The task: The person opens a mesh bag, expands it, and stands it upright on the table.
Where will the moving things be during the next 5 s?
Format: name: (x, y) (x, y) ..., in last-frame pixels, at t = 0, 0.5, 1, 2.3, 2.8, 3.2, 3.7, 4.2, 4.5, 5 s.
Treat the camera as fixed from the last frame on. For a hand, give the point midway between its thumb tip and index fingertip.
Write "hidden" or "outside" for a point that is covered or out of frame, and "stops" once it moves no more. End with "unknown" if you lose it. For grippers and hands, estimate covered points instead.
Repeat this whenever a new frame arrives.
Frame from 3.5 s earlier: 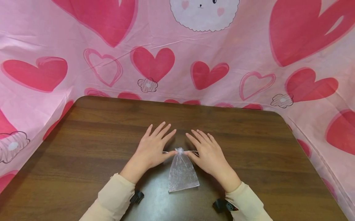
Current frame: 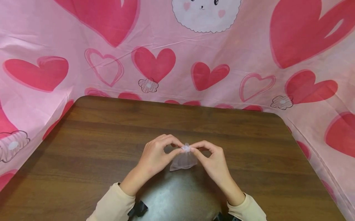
left hand: (183, 152) (181, 152) (179, 149) (175, 146) (174, 148) (173, 149) (174, 147) (177, 146) stops
right hand: (190, 149) (189, 150) (192, 148) (198, 148) (199, 150) (198, 150) (197, 150) (194, 151) (198, 147) (196, 149)

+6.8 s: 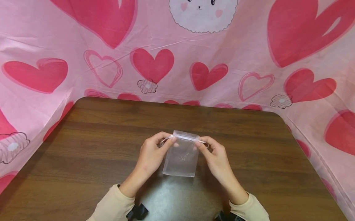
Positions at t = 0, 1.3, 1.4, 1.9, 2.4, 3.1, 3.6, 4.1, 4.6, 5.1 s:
sheer white mesh drawstring bag: (183, 155) (183, 151) (183, 152) (183, 147) (184, 145) (192, 137) (186, 130) (187, 139) (190, 144) (188, 145)
left hand: (176, 140) (175, 139) (176, 140) (175, 140) (175, 139) (177, 142) (172, 136) (171, 134) (174, 139) (176, 142)
right hand: (196, 144) (198, 142) (199, 141) (197, 142) (194, 146) (203, 139) (197, 143) (201, 140) stops

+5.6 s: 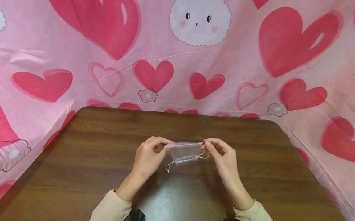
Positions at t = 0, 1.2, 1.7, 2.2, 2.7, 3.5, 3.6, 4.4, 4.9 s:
sheer white mesh drawstring bag: (185, 153) (188, 163) (186, 168) (186, 166) (183, 162) (180, 159) (180, 158) (180, 160) (182, 160)
left hand: (173, 146) (178, 153) (183, 156) (182, 157) (179, 154) (181, 158) (182, 159) (186, 163) (187, 163)
right hand: (205, 144) (198, 152) (191, 157) (195, 153) (197, 151) (188, 157) stops

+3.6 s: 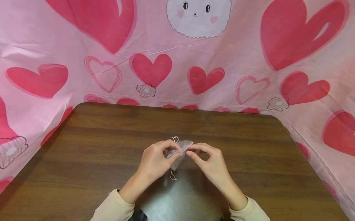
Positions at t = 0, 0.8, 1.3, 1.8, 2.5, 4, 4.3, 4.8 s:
left hand: (181, 154) (185, 159) (187, 158) (185, 153) stops

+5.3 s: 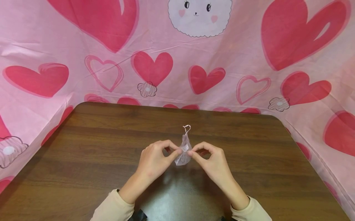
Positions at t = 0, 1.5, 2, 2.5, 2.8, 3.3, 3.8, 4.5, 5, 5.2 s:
sheer white mesh drawstring bag: (184, 152) (185, 156) (185, 161) (184, 160) (183, 161) (183, 161) (183, 157) (185, 159) (179, 155) (179, 154)

